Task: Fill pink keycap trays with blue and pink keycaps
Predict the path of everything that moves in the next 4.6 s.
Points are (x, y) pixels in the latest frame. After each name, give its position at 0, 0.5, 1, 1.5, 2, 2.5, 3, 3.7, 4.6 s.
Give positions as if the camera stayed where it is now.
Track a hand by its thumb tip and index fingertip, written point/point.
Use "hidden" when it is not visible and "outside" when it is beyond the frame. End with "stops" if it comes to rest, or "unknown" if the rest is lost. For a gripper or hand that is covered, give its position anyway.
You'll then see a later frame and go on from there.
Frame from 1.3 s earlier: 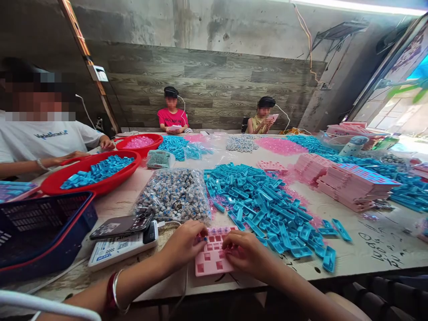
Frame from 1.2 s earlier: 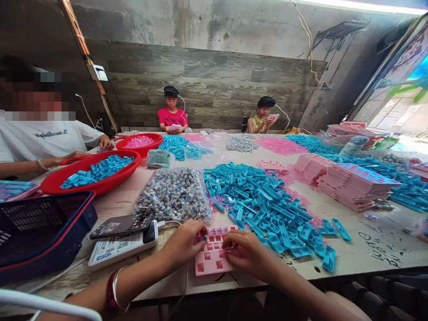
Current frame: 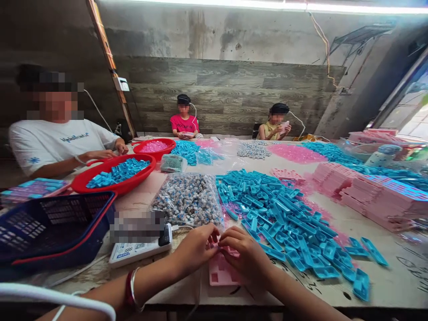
pink keycap tray: (226, 265) (227, 264) (227, 265) (226, 265) (229, 264) (229, 265) (227, 265) (227, 266) (235, 262)
left hand: (219, 248)/(220, 243) (219, 249)/(221, 244) (213, 250)/(221, 244) (221, 248)/(222, 240) (220, 251)/(223, 233) (221, 251)/(222, 238) (216, 249)/(221, 240) (220, 244)/(222, 241) (217, 247)/(219, 242)
right hand: (222, 249)/(218, 251) (221, 248)/(218, 254) (222, 250)/(220, 253) (222, 249)/(217, 253) (221, 250)/(215, 254) (222, 246)/(216, 252) (222, 246)/(222, 256) (222, 249)/(218, 252) (220, 246)/(221, 239)

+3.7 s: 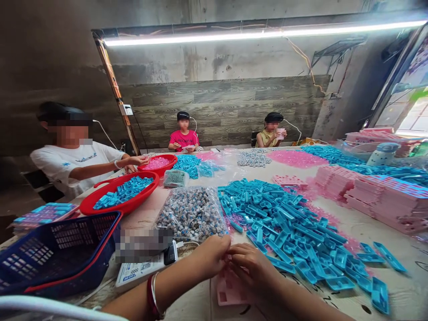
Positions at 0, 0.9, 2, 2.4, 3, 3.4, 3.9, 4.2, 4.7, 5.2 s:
pink keycap tray: (235, 284) (243, 278) (244, 279) (244, 278) (243, 280) (241, 278) (241, 278) (241, 278) (241, 278) (240, 282)
left hand: (226, 259)/(228, 256) (223, 263)/(225, 257) (223, 261)/(228, 258) (224, 260)/(232, 254) (221, 263)/(225, 257) (191, 227)/(199, 227) (193, 228)/(199, 223) (191, 225)/(198, 222) (191, 222)/(198, 215) (222, 259)/(230, 265)
right hand: (229, 265)/(224, 269) (226, 261)/(227, 254) (229, 263)/(224, 258) (228, 264)/(223, 258) (229, 252)/(226, 248) (234, 235)/(228, 231) (246, 239)/(238, 235) (244, 241)/(234, 234) (249, 242)/(242, 237) (248, 274)/(234, 272)

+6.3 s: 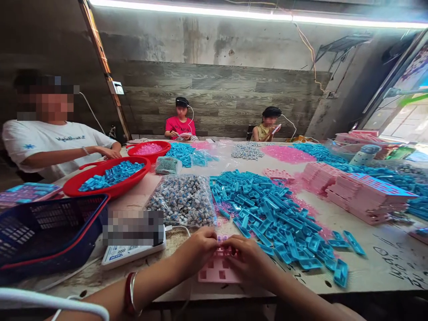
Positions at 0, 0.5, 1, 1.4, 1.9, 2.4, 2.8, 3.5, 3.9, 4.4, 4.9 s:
left hand: (220, 246)/(222, 253) (219, 246)/(223, 247) (219, 241)/(221, 246) (216, 243)/(220, 244) (216, 247)/(220, 245) (218, 246)/(219, 248) (217, 248)/(220, 249) (212, 257)/(220, 238) (214, 255)/(219, 237) (215, 248)/(219, 240) (215, 247)/(219, 239)
right hand: (229, 256)/(219, 249) (231, 254)/(221, 240) (232, 254)/(220, 241) (229, 254)/(221, 244) (230, 255)/(224, 253) (233, 256)/(225, 257) (232, 256)/(224, 258) (229, 247)/(225, 244) (220, 248)/(216, 248) stops

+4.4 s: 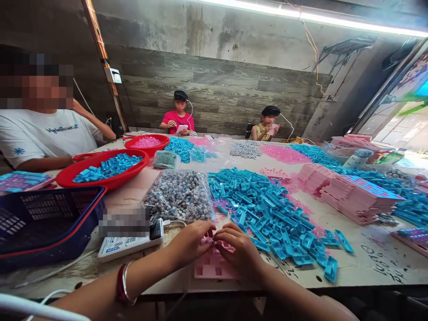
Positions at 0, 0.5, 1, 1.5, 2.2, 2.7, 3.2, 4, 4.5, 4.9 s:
right hand: (217, 244)/(212, 242) (216, 244)/(212, 244) (215, 244)/(212, 248) (218, 244)/(214, 247) (217, 248)/(211, 249) (217, 249)/(213, 253) (218, 248)/(214, 252) (218, 246)/(214, 251) (216, 247)/(211, 250) (217, 248)/(209, 246)

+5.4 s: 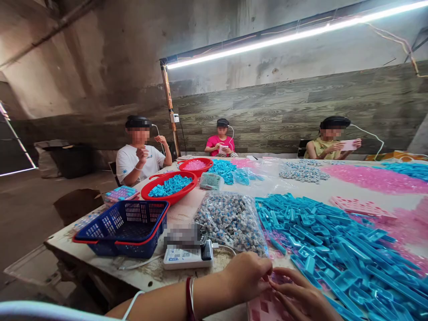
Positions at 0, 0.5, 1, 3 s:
pink keycap tray: (270, 307) (270, 307) (270, 307) (259, 271)
left hand: (274, 287)/(268, 278) (273, 285)/(268, 278) (274, 286)/(268, 279) (247, 221)/(248, 221)

